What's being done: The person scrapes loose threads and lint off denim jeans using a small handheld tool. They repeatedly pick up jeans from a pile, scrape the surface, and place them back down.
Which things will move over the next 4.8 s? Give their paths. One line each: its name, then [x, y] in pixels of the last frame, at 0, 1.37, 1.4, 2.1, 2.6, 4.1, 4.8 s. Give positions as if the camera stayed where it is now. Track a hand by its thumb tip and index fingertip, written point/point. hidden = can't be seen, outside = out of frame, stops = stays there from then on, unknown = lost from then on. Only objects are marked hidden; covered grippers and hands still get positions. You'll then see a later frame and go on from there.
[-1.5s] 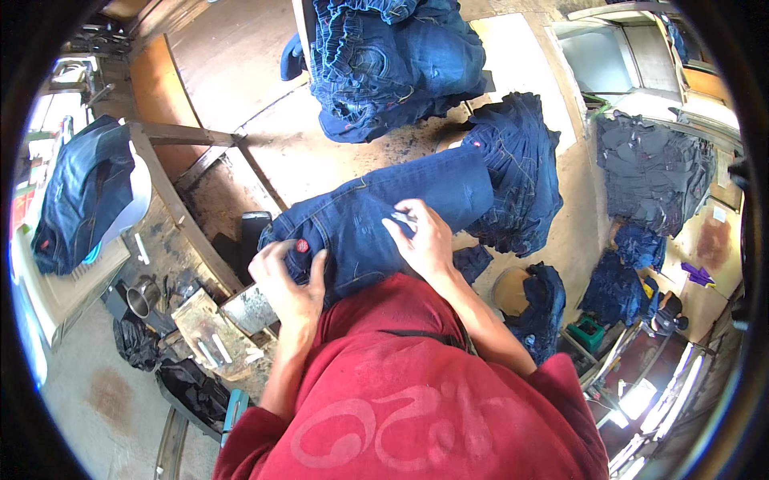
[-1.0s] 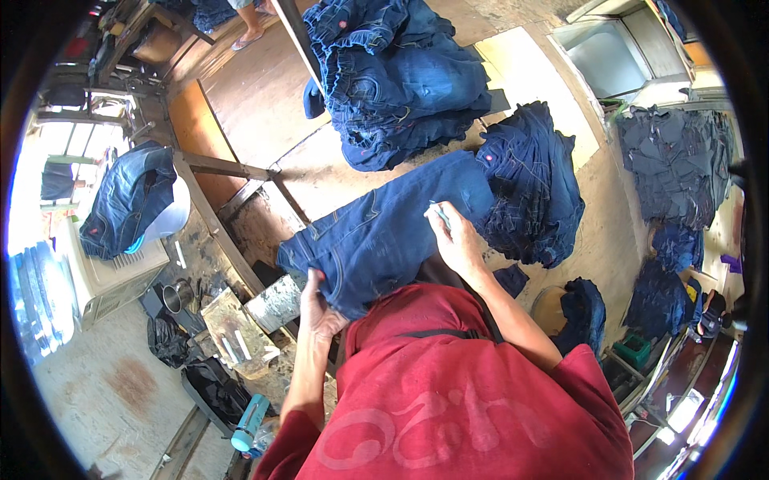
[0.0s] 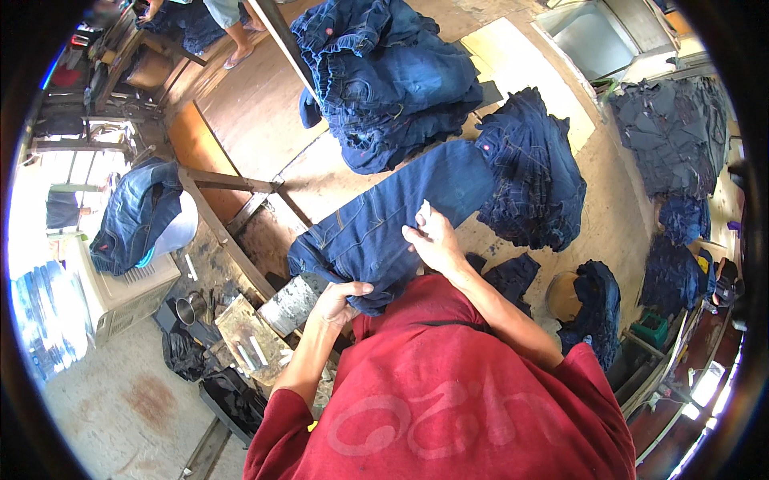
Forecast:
small metal scraping tool: [424, 211] [424, 215] [422, 215] [400, 289] [404, 283] [391, 261] [390, 215]
left hand: [366, 289]/[376, 270] [366, 294]/[375, 275] [366, 293]/[373, 275] [369, 297]/[375, 279] [373, 297]/[379, 279] [363, 293]/[367, 273] [340, 282]/[335, 266]
right hand: [405, 227]/[419, 225] [405, 229]/[418, 228] [408, 228]/[420, 228] [408, 284]/[414, 283] [408, 281]/[415, 278] [399, 263]/[393, 258] [397, 221]/[400, 214]

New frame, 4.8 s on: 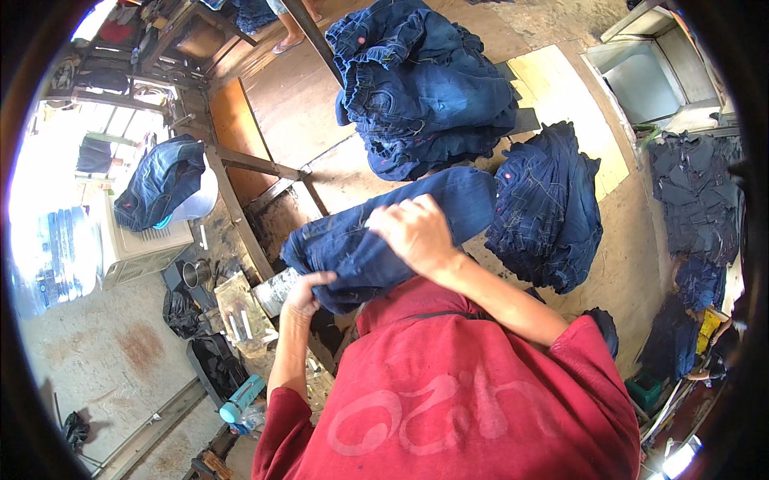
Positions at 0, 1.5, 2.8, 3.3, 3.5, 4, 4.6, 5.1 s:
small metal scraping tool: [374, 223] [476, 218] [515, 221] [541, 180] [536, 188] [480, 238] [408, 267] [424, 254]
blue jeans with red patch: [375, 240] [397, 233] [396, 234] [426, 221] [428, 220] [463, 175] [398, 238] [388, 239]
left hand: [325, 273]/[327, 259] [450, 233]/[452, 235] [322, 258]/[303, 252] [363, 258]/[326, 249] [393, 276]/[378, 273] [436, 158]/[457, 157] [378, 317]/[377, 302] [374, 205]/[345, 175]
right hand: [379, 230]/[383, 223] [466, 220]/[468, 217] [498, 211]/[502, 220] [529, 170]/[530, 186] [528, 183]/[530, 202] [457, 243]/[482, 232] [385, 281]/[394, 281] [426, 258]/[431, 251]

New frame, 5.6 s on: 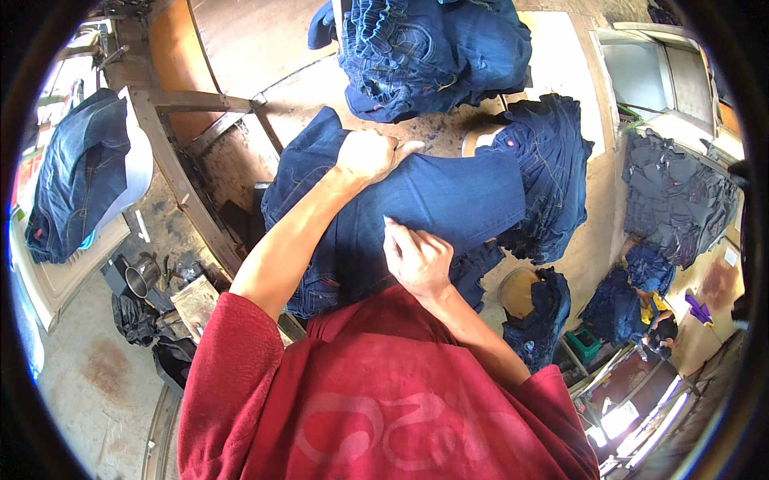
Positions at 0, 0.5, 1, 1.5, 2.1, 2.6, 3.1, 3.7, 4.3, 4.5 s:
small metal scraping tool: [389, 223] [398, 235] [401, 239] [398, 231] [404, 234] [443, 231] [422, 220] [417, 226] [439, 239] [441, 237]
blue jeans with red patch: [390, 210] [394, 213] [395, 213] [395, 213] [395, 215] [395, 226] [393, 233] [401, 235] [406, 241] [406, 242]
left hand: [418, 150]/[382, 153] [412, 138]/[384, 154] [410, 137]/[385, 154] [411, 137]/[387, 154] [410, 138]/[385, 154] [392, 173]/[367, 168] [362, 251]/[354, 242] [379, 253]/[364, 237] [393, 250]/[397, 251] [387, 257]/[391, 260]
right hand: [392, 230]/[389, 225] [401, 245]/[399, 240] [402, 244]/[404, 249] [401, 242]/[404, 242] [404, 240]/[407, 247] [426, 232]/[436, 220] [421, 221]/[428, 218] [413, 222]/[414, 215] [436, 235]/[433, 229] [437, 235]/[434, 229]

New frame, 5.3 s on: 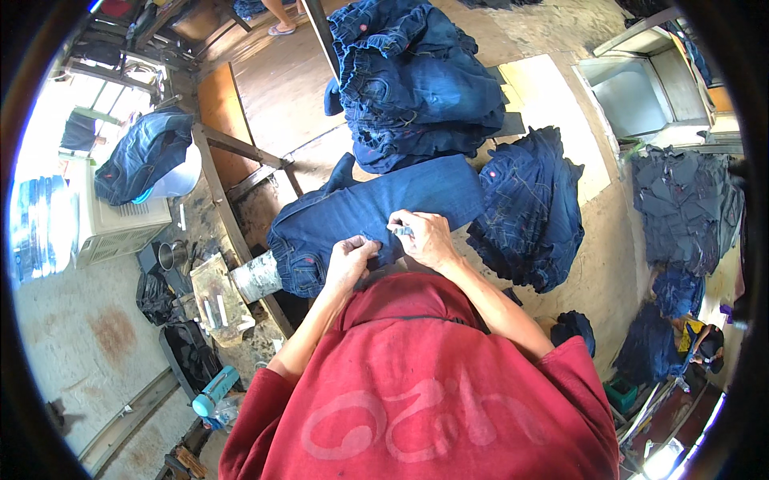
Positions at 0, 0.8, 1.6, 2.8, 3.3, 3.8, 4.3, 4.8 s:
small metal scraping tool: [401, 229] [383, 248] [484, 189] [677, 152] [546, 269] [592, 239] [451, 238] [469, 219]
blue jeans with red patch: [370, 218] [372, 219] [374, 229] [531, 24] [409, 73] stops
blue jeans with red patch: hidden hidden hidden hidden [556, 216] [570, 213] [480, 198] [368, 236]
left hand: [372, 244]/[373, 252] [360, 273]/[359, 229] [288, 226]/[276, 223] outside [326, 106]/[317, 88] [568, 242]/[557, 260] [406, 169]/[419, 170] [257, 226]/[255, 228]
right hand: [397, 229]/[393, 224] [389, 240]/[395, 238] [464, 184]/[475, 187] [684, 129]/[674, 122] [533, 285]/[552, 268] [578, 236]/[591, 236] [444, 250]/[459, 232] [479, 189]/[456, 211]

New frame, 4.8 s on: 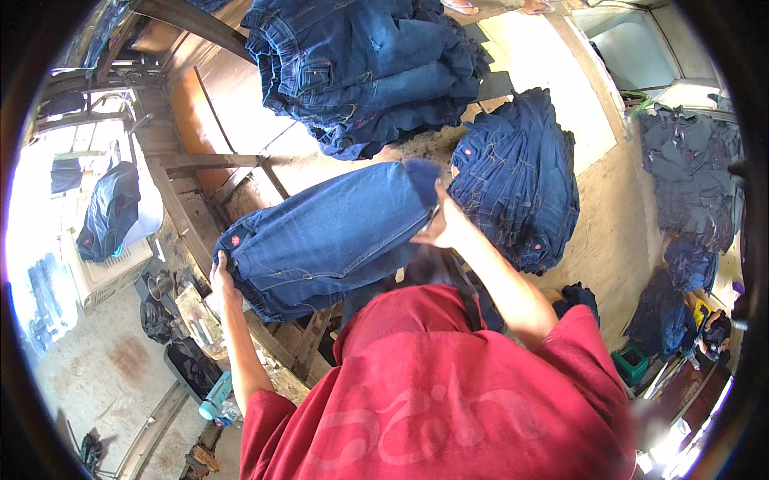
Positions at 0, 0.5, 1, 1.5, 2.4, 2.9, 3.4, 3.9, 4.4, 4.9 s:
small metal scraping tool: [434, 214] [470, 189] [441, 193] [397, 209] [249, 269] [590, 136] [362, 241] [328, 213] [340, 242] [338, 233]
blue jeans with red patch: [330, 240] [329, 234] [338, 225] [377, 198] [363, 218] [351, 225] [328, 245] [322, 245] [330, 241] [328, 241]
left hand: [219, 252]/[222, 250] [333, 245]/[310, 211] [334, 257]/[305, 222] [431, 233]/[427, 188] [460, 251]/[454, 221] [296, 263]/[263, 234] [371, 196]/[337, 176] [354, 156]/[336, 169] [354, 155]/[343, 167] [355, 154]/[345, 166]
right hand: [441, 180]/[422, 204] [497, 165]/[475, 173] [461, 162]/[437, 176] [560, 131]/[545, 126] [264, 265]/[251, 258] [555, 120]/[570, 137] [364, 243]/[369, 233] [330, 220]/[328, 214] [343, 247]/[339, 237] [338, 235]/[336, 230]

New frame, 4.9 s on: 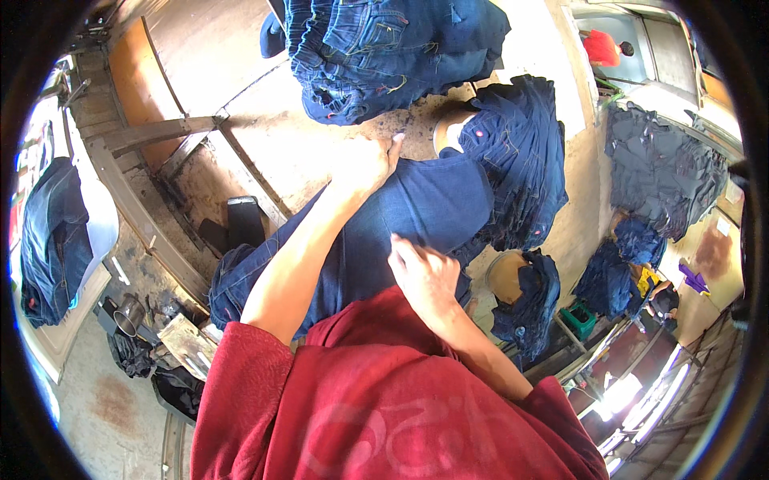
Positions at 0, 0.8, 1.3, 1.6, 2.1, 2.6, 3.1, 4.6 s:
small metal scraping tool: [394, 239] [391, 216] [393, 216] [398, 222] [505, 214] [527, 174] [420, 226] [330, 245]
blue jeans with red patch: [361, 240] [361, 239] [362, 239] [362, 238] [366, 242] [377, 229] [354, 255] [356, 247]
left hand: [403, 138]/[381, 149] [400, 136]/[378, 153] [403, 137]/[383, 151] [403, 138]/[382, 151] [376, 152]/[352, 156] [333, 278]/[327, 249] [332, 228]/[308, 223] [321, 228]/[314, 214]
right hand: [393, 241]/[392, 236] [394, 224]/[396, 226] [395, 228]/[396, 226] [396, 230]/[400, 233] [489, 209]/[488, 211] [512, 157]/[508, 171] [421, 240]/[429, 225] [333, 257]/[335, 260]

